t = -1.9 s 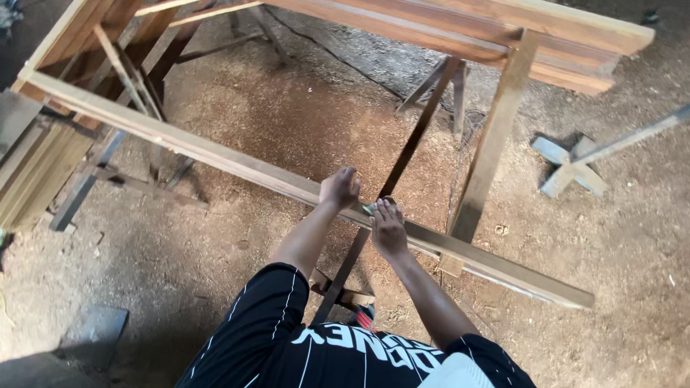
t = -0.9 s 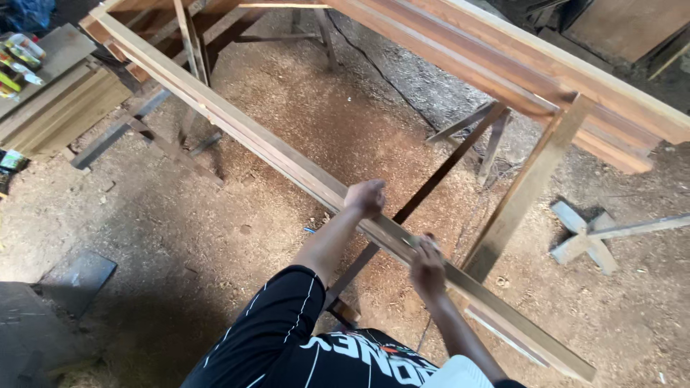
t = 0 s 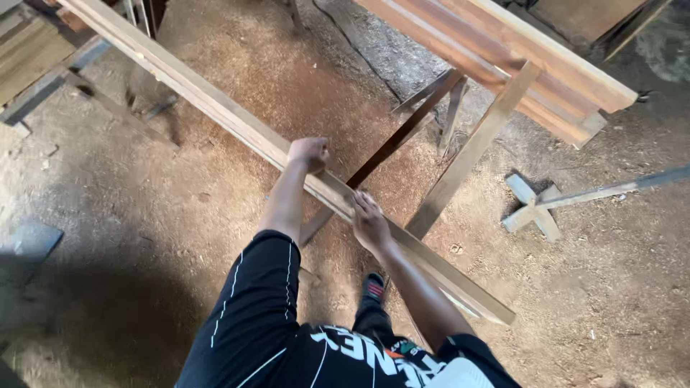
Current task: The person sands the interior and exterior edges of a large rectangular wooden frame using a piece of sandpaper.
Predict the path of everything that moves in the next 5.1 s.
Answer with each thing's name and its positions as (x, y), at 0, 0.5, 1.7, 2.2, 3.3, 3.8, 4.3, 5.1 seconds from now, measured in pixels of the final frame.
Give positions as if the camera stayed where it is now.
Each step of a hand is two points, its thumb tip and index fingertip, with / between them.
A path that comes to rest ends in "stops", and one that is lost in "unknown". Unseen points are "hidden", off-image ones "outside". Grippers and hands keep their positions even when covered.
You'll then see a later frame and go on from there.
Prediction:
green-backed piece of sandpaper: (357, 199) (371, 208) (399, 230) (391, 235) (371, 216) (399, 244) (411, 254) (407, 245)
left hand: (324, 152)/(325, 148) (324, 148)/(320, 143) (348, 182)/(337, 160) (349, 191)/(338, 159) (350, 188)/(337, 162) (351, 195)/(339, 168) (346, 183)/(332, 168) (358, 201)/(333, 179)
right hand: (355, 210)/(355, 198) (369, 224)/(365, 214) (392, 243)/(389, 230) (388, 252)/(382, 235) (369, 233)/(366, 220) (401, 257)/(398, 245) (410, 264)/(407, 247) (409, 255)/(403, 242)

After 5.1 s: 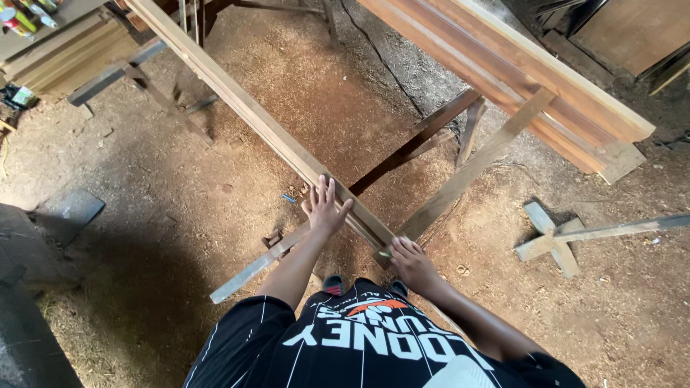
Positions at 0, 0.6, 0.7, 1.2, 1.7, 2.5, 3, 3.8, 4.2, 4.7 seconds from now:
green-backed piece of sandpaper: (394, 248) (397, 253) (397, 255) (375, 230) (359, 209) (365, 215) (387, 235) (395, 252) (429, 291) (435, 297)
left hand: (351, 201)/(332, 179) (351, 200)/(331, 178) (350, 200)/(331, 178) (349, 203)/(330, 178) (347, 203)/(330, 177) (346, 204)/(331, 179) (367, 216)/(339, 187) (394, 242)/(352, 203) (393, 245)/(354, 206) (393, 246)/(356, 206)
right hand: (394, 258)/(390, 245) (396, 268)/(393, 255) (400, 271)/(397, 255) (384, 244)/(375, 228) (358, 228)/(361, 211) (361, 230)/(357, 215) (388, 249)/(384, 233) (400, 267)/(395, 252) (434, 306)/(430, 291) (441, 312)/(436, 301)

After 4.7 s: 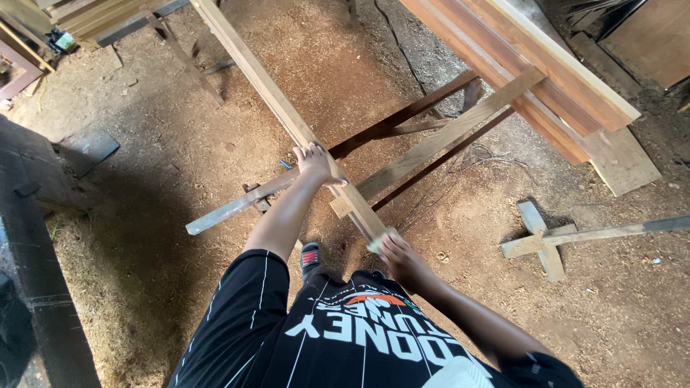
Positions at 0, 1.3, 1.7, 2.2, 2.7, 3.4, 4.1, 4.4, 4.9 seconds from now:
green-backed piece of sandpaper: (379, 242) (386, 246) (372, 220) (369, 223) (391, 263) (385, 260) (391, 256) (395, 259) (393, 264)
left hand: (346, 187)/(319, 147) (345, 185)/(321, 152) (345, 183)/(319, 148) (343, 180)/(320, 147) (377, 220)/(351, 183) (382, 222)/(353, 186) (383, 221)/(354, 184) (383, 222)/(355, 184) (395, 252)/(369, 214)
right hand: (382, 256)/(381, 248) (384, 259)/(384, 248) (371, 235)/(374, 224) (371, 239)/(370, 225) (395, 277)/(392, 264) (403, 276)/(392, 259) (395, 273)/(386, 261) (401, 279)/(394, 266) (402, 276)/(396, 260)

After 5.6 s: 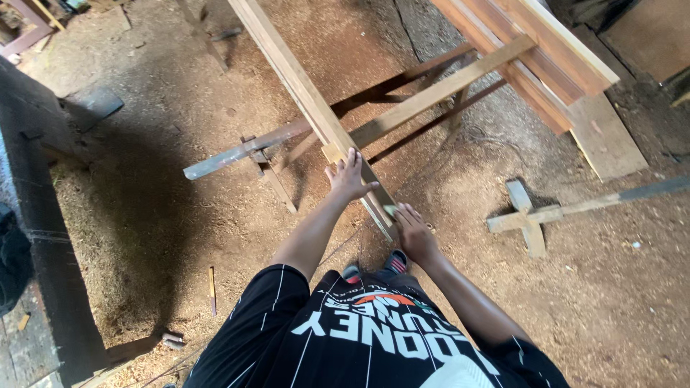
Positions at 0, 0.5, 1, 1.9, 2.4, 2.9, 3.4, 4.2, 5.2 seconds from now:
green-backed piece of sandpaper: (394, 210) (391, 214) (382, 207) (579, 146) (626, 80) (595, 80) (598, 63) (590, 62) (585, 60)
left hand: (380, 187)/(357, 152) (379, 185)/(359, 154) (372, 165)/(360, 150) (496, 145)/(486, 125) (543, 104)/(540, 83) (590, 70)/(596, 50) (586, 69)/(595, 65) (579, 66)/(586, 58) (539, 69)/(519, 45)
right hand: (399, 225)/(398, 212) (391, 228)/(386, 211) (389, 215)/(378, 207) (579, 139)/(568, 145) (620, 88)/(620, 80) (594, 93)/(595, 81) (595, 77)/(593, 65) (608, 69)/(596, 60) (601, 69)/(583, 67)

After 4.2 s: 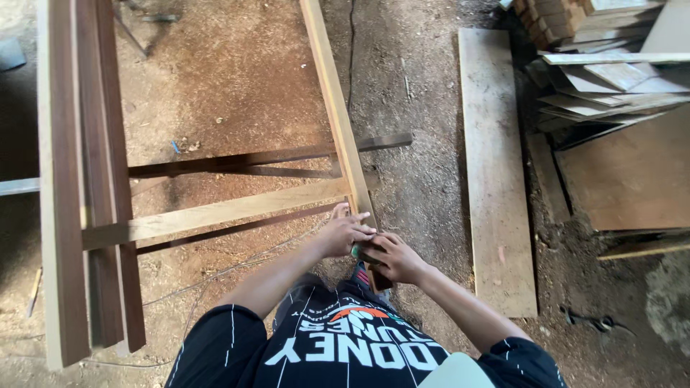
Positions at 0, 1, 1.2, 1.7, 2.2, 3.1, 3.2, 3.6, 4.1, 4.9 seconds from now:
green-backed piece of sandpaper: (361, 250) (363, 243) (363, 242) (368, 244) (375, 238) (368, 227) (367, 210) (368, 247) (371, 241) (386, 285)
left hand: (357, 245)/(370, 240) (309, 234)/(301, 196) (305, 236)/(300, 197) (333, 240)/(317, 222) (357, 256)/(359, 251) (355, 259)/(361, 252) (355, 258)/(362, 254) (349, 261)/(347, 260) (364, 293)/(358, 279) (394, 282)/(373, 290)
right hand: (376, 268)/(367, 252) (371, 263)/(358, 250) (369, 265)/(359, 252) (385, 260)/(371, 255) (391, 252)/(376, 248) (378, 224)/(366, 236) (375, 211)/(363, 220) (386, 254)/(378, 258) (382, 242)/(372, 247) (394, 281)/(386, 289)

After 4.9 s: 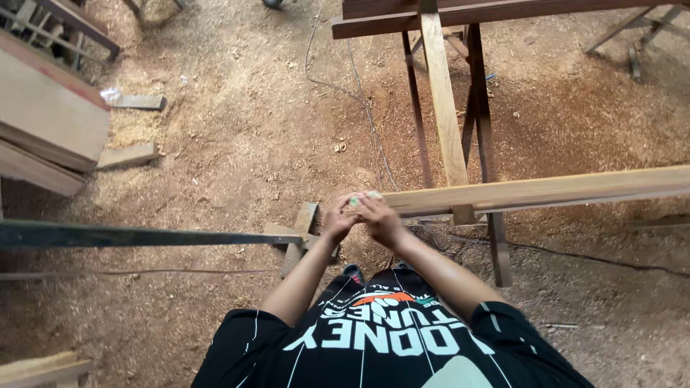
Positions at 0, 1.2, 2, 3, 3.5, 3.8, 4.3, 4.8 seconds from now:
green-backed piece of sandpaper: (362, 199) (411, 204) (493, 190) (458, 192) (475, 183) (516, 192) (505, 191) (497, 183)
left hand: (361, 214)/(356, 196) (390, 181)/(386, 178) (393, 186)/(386, 194) (406, 192)/(389, 186) (402, 188)/(388, 185) (402, 187)/(389, 183) (402, 188)/(387, 186) (444, 173)/(436, 170)
right hand: (365, 207)/(359, 200) (413, 214)/(410, 206) (480, 197)/(478, 188) (456, 201)/(450, 194) (469, 189)/(465, 190) (506, 200)/(499, 189) (501, 198)/(493, 192) (493, 189)/(488, 188)

